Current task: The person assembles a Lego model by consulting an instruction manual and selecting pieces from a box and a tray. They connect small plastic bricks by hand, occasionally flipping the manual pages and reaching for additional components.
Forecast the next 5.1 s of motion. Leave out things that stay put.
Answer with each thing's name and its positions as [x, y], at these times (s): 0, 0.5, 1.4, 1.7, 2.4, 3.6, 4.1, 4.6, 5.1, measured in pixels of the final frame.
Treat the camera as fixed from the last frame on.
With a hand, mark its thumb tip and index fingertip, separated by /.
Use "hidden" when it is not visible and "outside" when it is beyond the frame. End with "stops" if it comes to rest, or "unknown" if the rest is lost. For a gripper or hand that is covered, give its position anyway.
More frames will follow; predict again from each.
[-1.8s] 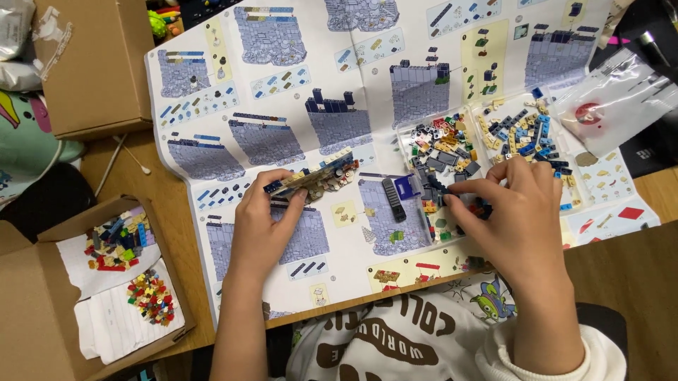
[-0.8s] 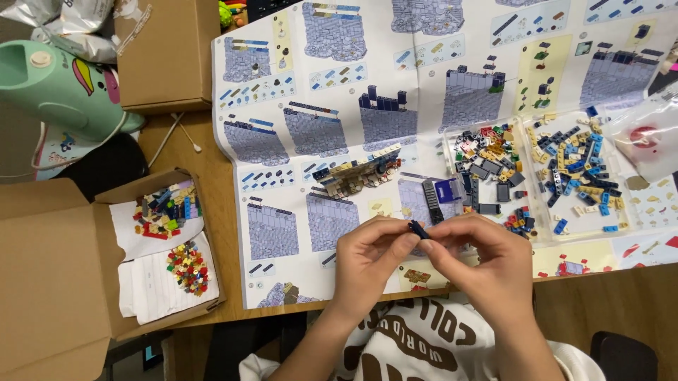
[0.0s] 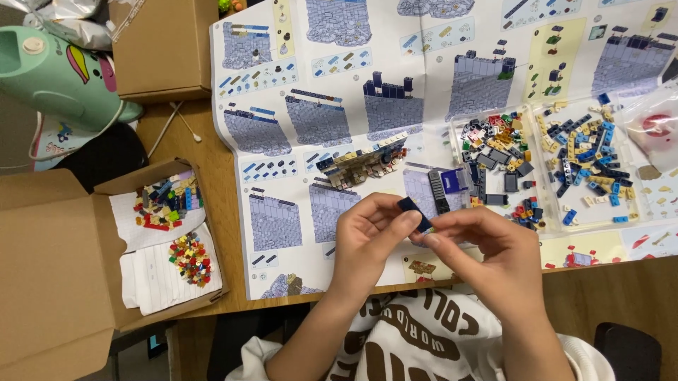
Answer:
dark blue Lego plate: [412, 213] [421, 218] [438, 214] [438, 214] [437, 209] [438, 204] [440, 208] [436, 204] [436, 198]
long dark blue Lego plate: [416, 215] [426, 220] [443, 215] [443, 215] [445, 209] [465, 216] [460, 228] [459, 225] [477, 179]
left hand: [415, 219]/[410, 210] [426, 221]/[412, 228] [448, 243]/[447, 229] [444, 238]/[446, 228] [440, 229]/[439, 223] [433, 220]/[441, 233] [438, 225]/[443, 241] [435, 221]/[439, 237] [438, 213]/[439, 228]
right hand: [428, 238]/[434, 225] [435, 236]/[429, 241] [450, 232]/[446, 235] [451, 233]/[445, 238] [443, 230]/[434, 232] [477, 230]/[470, 244] [474, 244]/[467, 256] [474, 239]/[468, 254] [485, 196]/[474, 214]

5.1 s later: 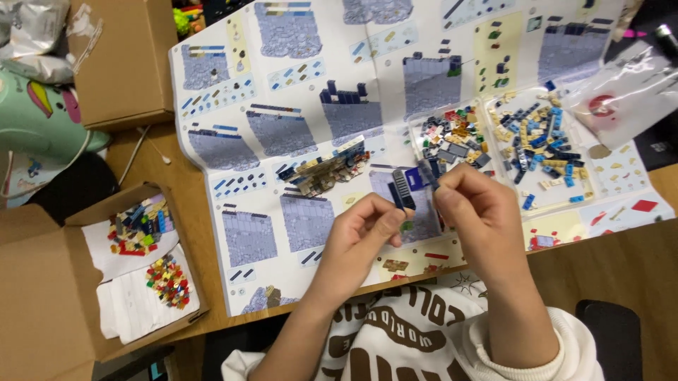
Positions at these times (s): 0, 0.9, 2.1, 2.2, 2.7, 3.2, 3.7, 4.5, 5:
dark blue Lego plate: [396, 196] [441, 153] hidden hidden hidden hidden hidden hidden hidden
long dark blue Lego plate: [432, 174] [592, 151] hidden hidden hidden hidden hidden hidden hidden
left hand: [398, 211]/[403, 225] [445, 169]/[442, 171] [380, 329]/[386, 304] [374, 358]/[377, 333] outside outside outside outside outside
right hand: [441, 190]/[434, 208] [585, 166]/[575, 173] outside outside unknown

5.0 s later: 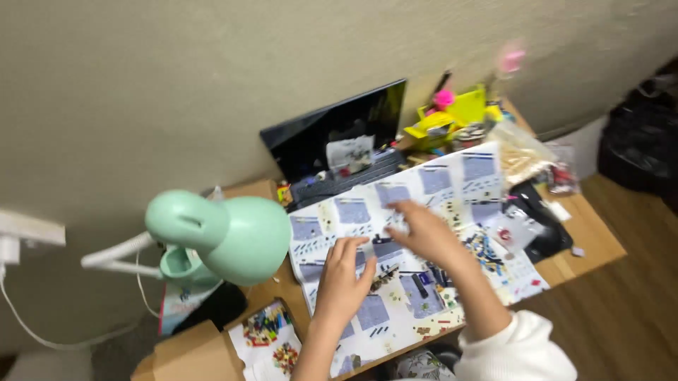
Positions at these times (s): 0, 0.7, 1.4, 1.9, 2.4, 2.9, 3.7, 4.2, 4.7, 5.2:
large instruction sheet: [397, 249] [397, 249] [406, 257] [422, 275] [422, 287] [423, 284] [408, 248] stops
small plastic bag with a red round piece: [511, 230] [511, 230] hidden hidden hidden hidden [519, 234] [527, 228] [515, 237] [467, 250]
left hand: [372, 262]/[370, 241] [416, 281]/[409, 261] [415, 240]/[399, 219] [365, 254]/[375, 246] [369, 279]/[375, 268] [371, 283]/[377, 279] [432, 245]/[419, 217] [483, 222]/[495, 224] [502, 241]/[483, 220] [452, 238]/[454, 240]
right hand: [387, 233]/[387, 206] [459, 273]/[454, 249] [464, 176]/[453, 160] [489, 221]/[486, 219] [496, 227]/[490, 222] [501, 228]/[502, 228] [534, 228]/[542, 218] [557, 233]/[556, 232] [555, 235]/[559, 239] [503, 236]/[480, 226]

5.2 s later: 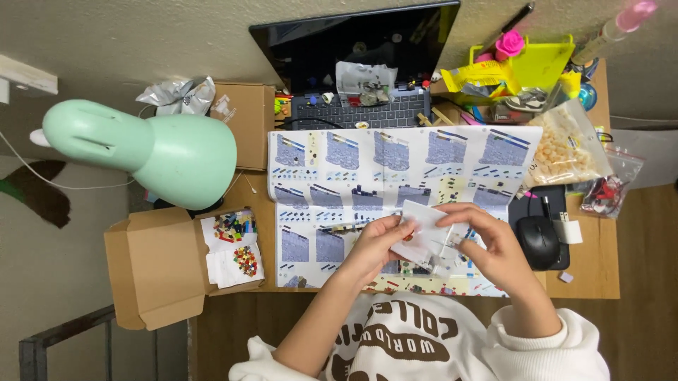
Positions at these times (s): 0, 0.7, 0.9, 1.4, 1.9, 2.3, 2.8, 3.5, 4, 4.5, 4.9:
small plastic bag with a red round piece: [429, 235] [332, 224] [327, 223] [312, 178] [338, 175] [344, 173] [326, 191] [238, 184] [240, 173] [229, 170] [230, 171]
clear plastic bag with red, grey and white pieces: [366, 84] [360, 85] [362, 93] [368, 113] [372, 163] [363, 184] [333, 195] [241, 184] [242, 175] [230, 172] [231, 172]
open cardboard box of bricks: [185, 261] [185, 261] [185, 261] [185, 261] [185, 261] [185, 261] [185, 261] [185, 261] [192, 253] [189, 252] [165, 262]
left hand: [411, 223]/[417, 223] [302, 227]/[309, 231] [298, 228]/[304, 231] [278, 208]/[286, 198] [302, 211]/[305, 207] [327, 216]/[326, 205] [300, 222]/[301, 215] [181, 266]/[173, 251] [124, 317]/[96, 317] [120, 311]/[112, 306] [101, 323]/[73, 323]
right hand: [460, 246]/[441, 227] [372, 93]/[379, 68] [377, 94]/[382, 91] [386, 118]/[393, 117] [388, 161]/[393, 157] [367, 185]/[372, 181] [319, 234]/[329, 214] [221, 211]/[226, 198] [232, 200]/[246, 192] [215, 192]/[227, 178] [228, 195]/[242, 167]

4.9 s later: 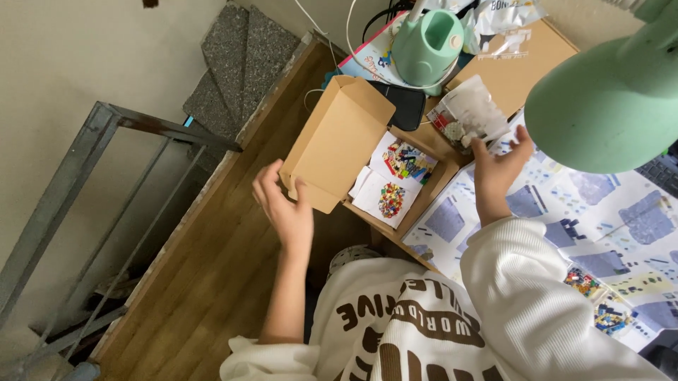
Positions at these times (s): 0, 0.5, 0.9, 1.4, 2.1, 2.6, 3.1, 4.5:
large instruction sheet: [567, 228] [567, 228] [567, 228] [567, 228] [567, 228] [567, 228] [566, 254] [553, 258]
left hand: [297, 181]/[280, 163] [384, 228]/[368, 209] [385, 217]/[369, 199] [393, 220]/[376, 202] [386, 227]/[368, 203] [391, 225]/[371, 199] [552, 218]/[545, 198] outside
right hand: [475, 143]/[522, 129] [406, 203]/[410, 184] [404, 206]/[408, 186] [404, 207]/[409, 185] [403, 208]/[412, 184] [412, 209]/[421, 189] [531, 204]/[556, 185] outside

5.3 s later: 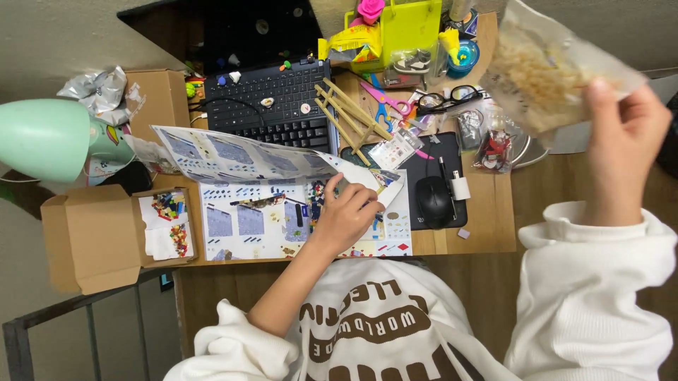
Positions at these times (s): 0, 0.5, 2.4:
bag of yellow snacks: [556, 72] [614, 99] hidden
left hand: [371, 201]/[377, 210] [373, 204]/[379, 210] outside
right hand: [595, 81]/[595, 74] outside outside

